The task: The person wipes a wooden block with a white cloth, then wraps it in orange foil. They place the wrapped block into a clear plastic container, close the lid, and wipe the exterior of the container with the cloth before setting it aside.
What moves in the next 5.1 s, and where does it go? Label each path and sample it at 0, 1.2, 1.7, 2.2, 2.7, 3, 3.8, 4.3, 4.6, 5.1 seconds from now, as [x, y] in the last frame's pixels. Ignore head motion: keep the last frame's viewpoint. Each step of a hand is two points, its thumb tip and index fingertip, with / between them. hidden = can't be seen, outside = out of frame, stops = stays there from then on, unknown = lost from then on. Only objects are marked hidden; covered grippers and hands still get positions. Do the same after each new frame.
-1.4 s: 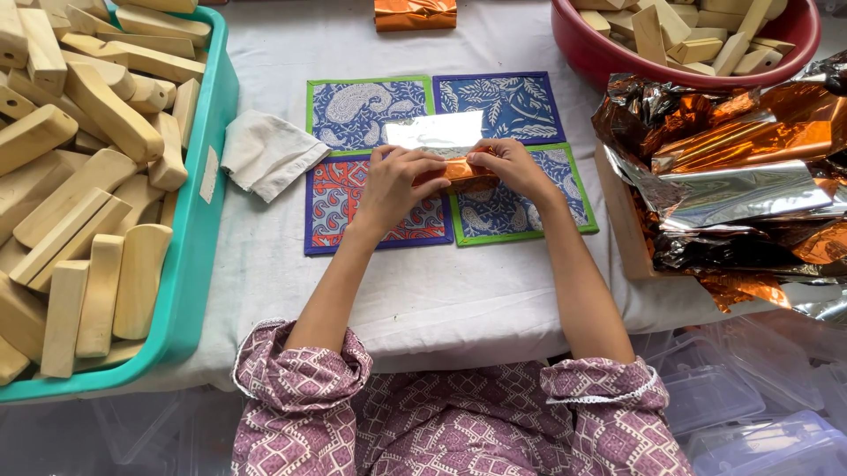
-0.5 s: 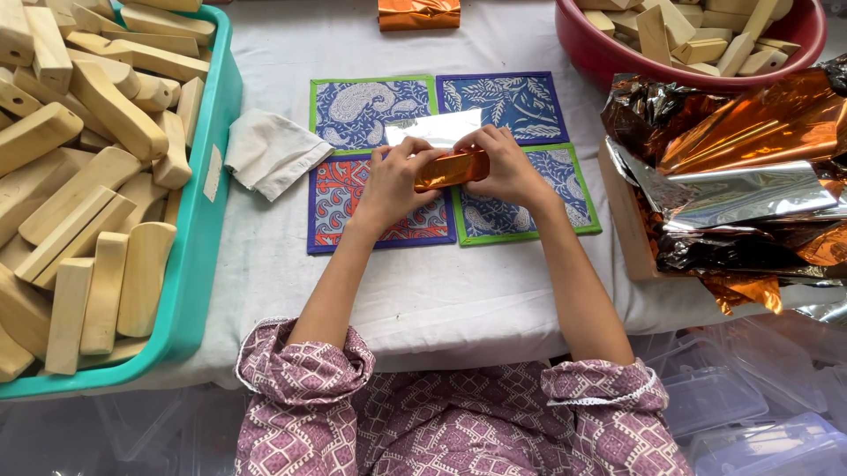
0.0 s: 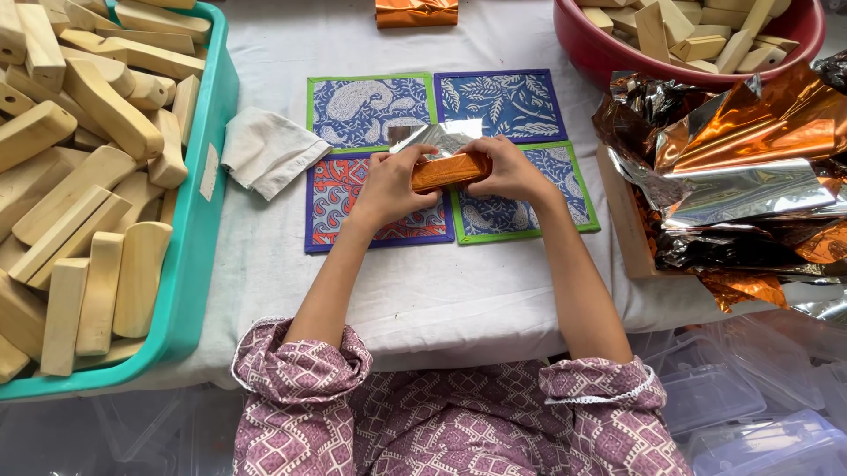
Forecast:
left hand: [436, 198]/[435, 152] [411, 155]/[403, 129] [428, 164]/[413, 126] [429, 165]/[417, 130] [446, 190]/[435, 153] [441, 190]/[438, 167] [433, 162]/[431, 162] [439, 171]/[430, 154] [434, 189]/[438, 154] [437, 187]/[432, 159]
right hand: [470, 192]/[459, 157] [470, 193]/[465, 154] [470, 193]/[466, 155] [465, 166]/[503, 86] [473, 167]/[467, 155] [472, 169]/[471, 157] [466, 173]/[464, 158] [466, 172]/[462, 154] [466, 162]/[463, 148] [467, 180]/[462, 153]

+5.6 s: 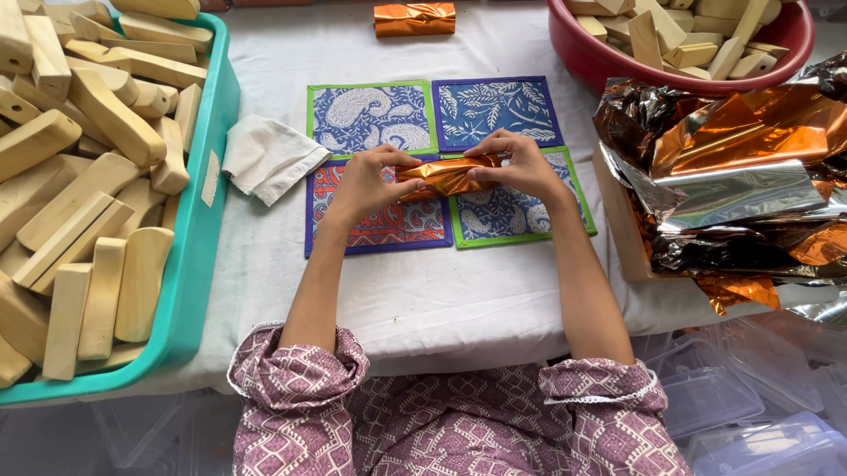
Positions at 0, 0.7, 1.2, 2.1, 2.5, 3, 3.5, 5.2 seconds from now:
orange foil-wrapped block: [447, 176] [440, 111] [430, 56] [429, 50] [429, 25] stops
left hand: [418, 184]/[418, 166] [413, 113]/[409, 96] [408, 58]/[404, 47] [403, 33]/[392, 38] [424, 63]/[413, 71] [424, 124]/[418, 128] [456, 185]/[435, 147] [446, 145]/[448, 135]
right hand: [470, 179]/[467, 156] [464, 106]/[460, 88] [447, 54]/[449, 40] [478, 30]/[486, 18] [458, 37]/[452, 27] [447, 98]/[449, 91] [446, 142]/[441, 124] unknown

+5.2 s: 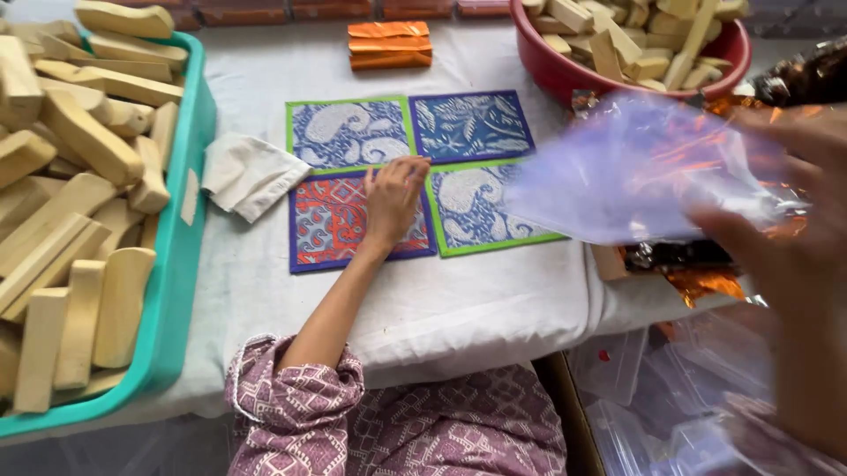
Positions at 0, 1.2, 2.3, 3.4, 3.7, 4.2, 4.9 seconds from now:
clear plastic hinged container: hidden [426, 154] [438, 134] [435, 138] [437, 123] stops
white cloth: [250, 176] [250, 176] [250, 176] [246, 163] [312, 135] [396, 173] [449, 160]
left hand: [424, 173]/[426, 162] [373, 164]/[369, 155] [410, 178]/[400, 155] [302, 169]/[284, 161] [300, 131]/[297, 130] [361, 138]/[377, 134] [414, 168]/[392, 138]

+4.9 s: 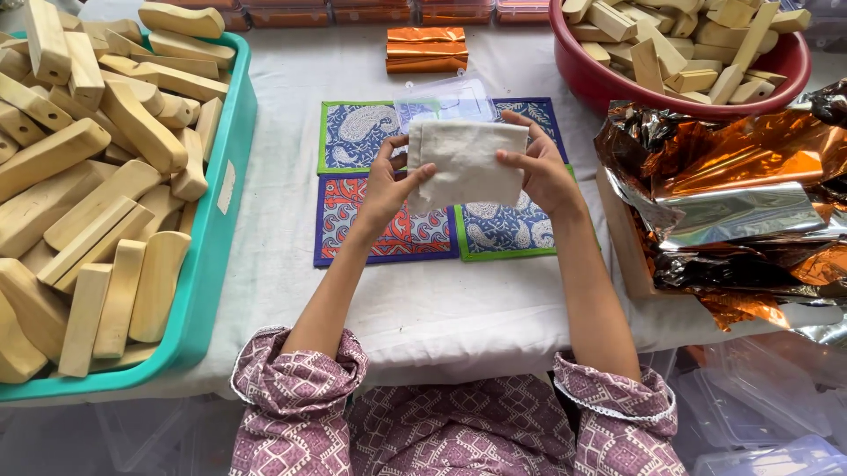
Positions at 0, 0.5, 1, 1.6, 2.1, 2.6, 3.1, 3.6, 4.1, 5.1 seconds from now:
clear plastic hinged container: [450, 111] [450, 147] [444, 141] [431, 146] [432, 143] [434, 136] stops
white cloth: [466, 164] [450, 178] [442, 176] [466, 135] [451, 166] [443, 150] [418, 152] [447, 154] [442, 156] [464, 151]
left hand: [435, 169]/[414, 139] [420, 160]/[405, 134] [406, 157]/[406, 158] [426, 179]/[407, 183] [434, 183]/[406, 145] stops
right hand: [501, 152]/[508, 112] [492, 143]/[506, 121] [470, 162]/[469, 154] [504, 120]/[508, 116] [482, 158]/[471, 149] [461, 154]/[450, 142] [429, 171]/[417, 173] [468, 178]/[457, 179] [463, 175]/[453, 176] [484, 152]/[476, 149]

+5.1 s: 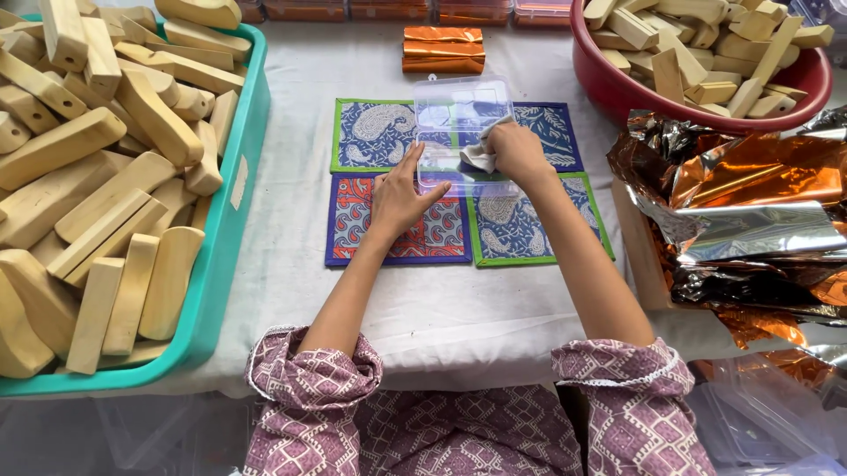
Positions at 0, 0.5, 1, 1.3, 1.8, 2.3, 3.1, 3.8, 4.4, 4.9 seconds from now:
clear plastic hinged container: [466, 143] [468, 143] [470, 142] [470, 141] [465, 141] [469, 142] [467, 142] [473, 142] [486, 138] [486, 138]
white cloth: [480, 155] [472, 175] [427, 164] [435, 151] [473, 167] [428, 169] [482, 146] [451, 168] [422, 139] [298, 147]
left hand: [450, 188]/[417, 142] [450, 186]/[419, 141] [447, 187]/[421, 140] [449, 185]/[419, 140] [448, 186]/[418, 141] [446, 186]/[421, 139] [456, 187]/[428, 146] [452, 188]/[429, 145] [421, 154]/[404, 137] [358, 150]/[338, 111]
right hand: [498, 155]/[490, 152] [488, 182]/[479, 177] [439, 175]/[432, 171] [446, 161]/[439, 153] [494, 175]/[484, 170] [446, 177]/[434, 173] [498, 159]/[497, 150] [450, 157]/[453, 168] [451, 147]/[472, 114] [514, 362]/[511, 335]

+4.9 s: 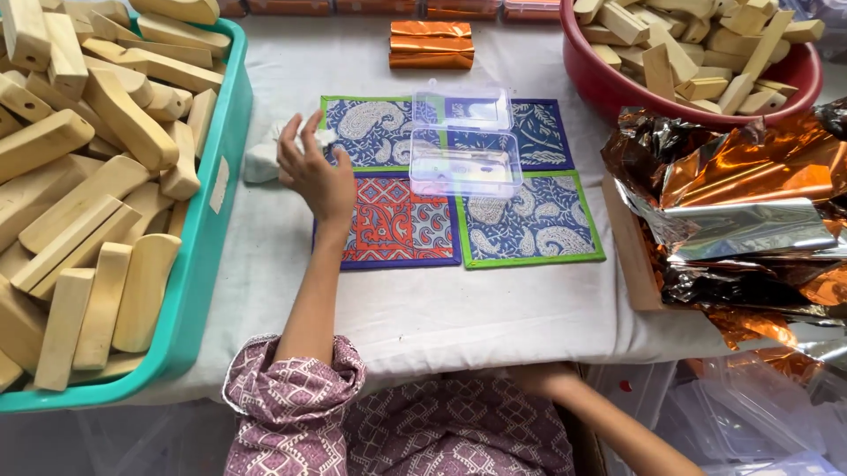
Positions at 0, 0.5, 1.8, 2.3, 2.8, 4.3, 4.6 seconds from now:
orange foil-wrapped block: [431, 54] [431, 54] [435, 87] [451, 82] [485, 110] [464, 169] [464, 168]
white cloth: [271, 157] [290, 148] stops
left hand: [337, 158]/[315, 119] [367, 149]/[350, 119] [430, 104]/[428, 73] [442, 103]/[439, 70] [469, 134]/[456, 105] [434, 157]/[429, 149] [449, 157]/[438, 138]

